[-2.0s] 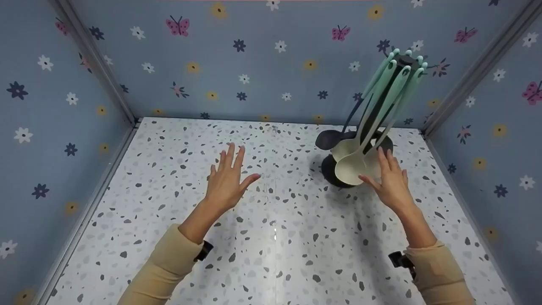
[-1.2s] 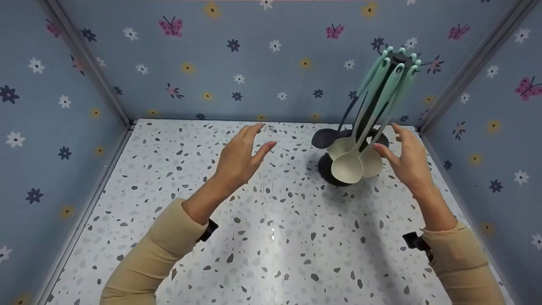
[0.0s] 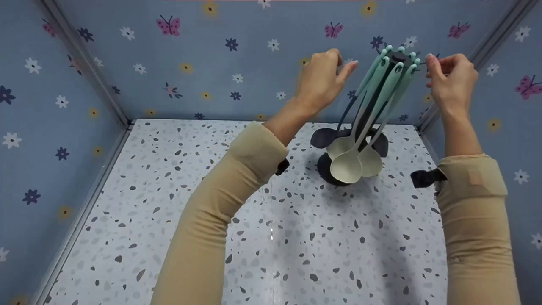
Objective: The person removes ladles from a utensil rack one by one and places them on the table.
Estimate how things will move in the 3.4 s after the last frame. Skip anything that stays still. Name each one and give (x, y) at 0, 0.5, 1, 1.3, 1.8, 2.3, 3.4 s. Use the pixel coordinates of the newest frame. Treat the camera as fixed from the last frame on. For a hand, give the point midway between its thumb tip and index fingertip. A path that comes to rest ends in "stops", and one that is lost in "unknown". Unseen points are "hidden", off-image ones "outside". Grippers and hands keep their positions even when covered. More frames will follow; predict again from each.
black utensil rack with hanging utensils: (367, 119) (367, 119) (368, 119) (368, 118) (365, 118) (363, 119) (343, 122)
cream ladle with mint handle: (369, 123) (369, 123) (369, 123) (368, 123) (365, 123) (362, 125) (340, 128)
left hand: (343, 64) (372, 56) (377, 59) (375, 58) (371, 58) (367, 59) (339, 60)
right hand: (425, 58) (417, 55) (412, 59) (411, 59) (408, 59) (408, 59) (381, 60)

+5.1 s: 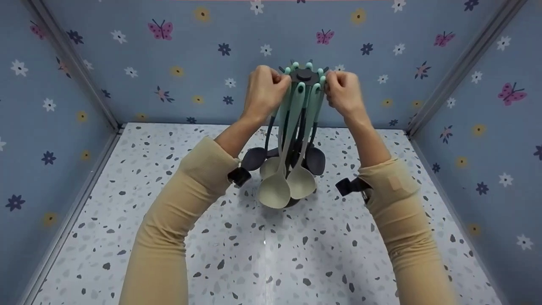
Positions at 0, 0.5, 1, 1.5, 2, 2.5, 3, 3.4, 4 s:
left hand: (272, 81) (273, 83) (276, 83) (279, 82) (280, 93) (280, 130) (278, 153) (280, 160) (281, 160)

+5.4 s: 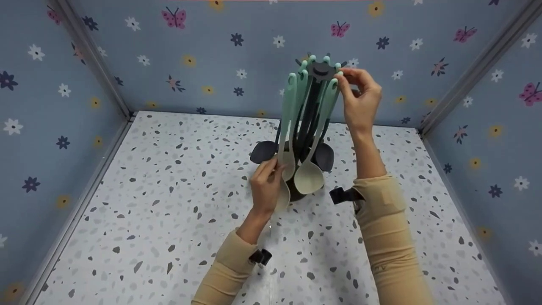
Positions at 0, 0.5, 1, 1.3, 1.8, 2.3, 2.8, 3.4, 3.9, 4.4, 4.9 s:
cream ladle with mint handle: (282, 144) (256, 153) (243, 165) (243, 173) (245, 181) (248, 185) stops
left hand: (277, 158) (254, 165) (241, 175) (240, 182) (239, 188) (241, 191) (241, 191) (241, 192) (242, 178) (265, 159) (281, 145)

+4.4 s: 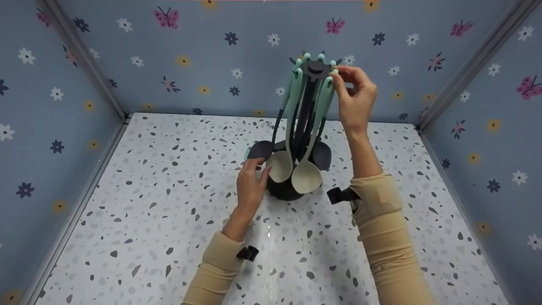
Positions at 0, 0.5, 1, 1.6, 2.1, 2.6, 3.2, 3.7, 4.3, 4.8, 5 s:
cream ladle with mint handle: (289, 126) (289, 126) (289, 126) (288, 126) (288, 127) (283, 127) (259, 129) (234, 139) (220, 160) (219, 171) (220, 174)
left hand: (262, 159) (278, 145) (285, 130) (285, 133) (283, 136) (279, 136) (257, 135) (232, 144) (218, 160) (214, 173) (214, 176)

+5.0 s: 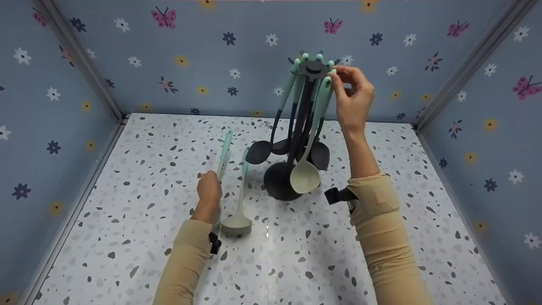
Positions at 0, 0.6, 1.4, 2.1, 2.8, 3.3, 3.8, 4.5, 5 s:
black ladle with mint handle: (278, 114) (278, 114) (278, 114) (278, 114) (278, 114) (278, 114) (278, 115) (277, 114) (267, 107)
left hand: (213, 176) (212, 179) (213, 182) (223, 159) (257, 131) (269, 123) (272, 124) (270, 123) (262, 120)

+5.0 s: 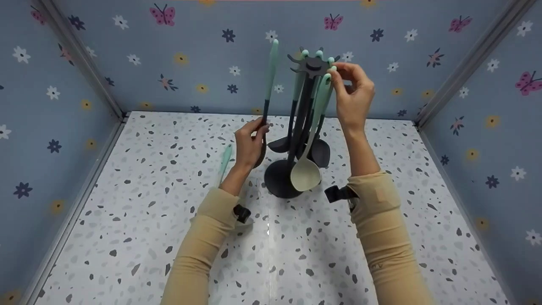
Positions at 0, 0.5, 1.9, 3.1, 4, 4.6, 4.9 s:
black ladle with mint handle: (267, 104) (235, 114) (193, 168) (193, 184) stops
left hand: (262, 118) (231, 125) (185, 172) (184, 184) (194, 171) (228, 153) (252, 151)

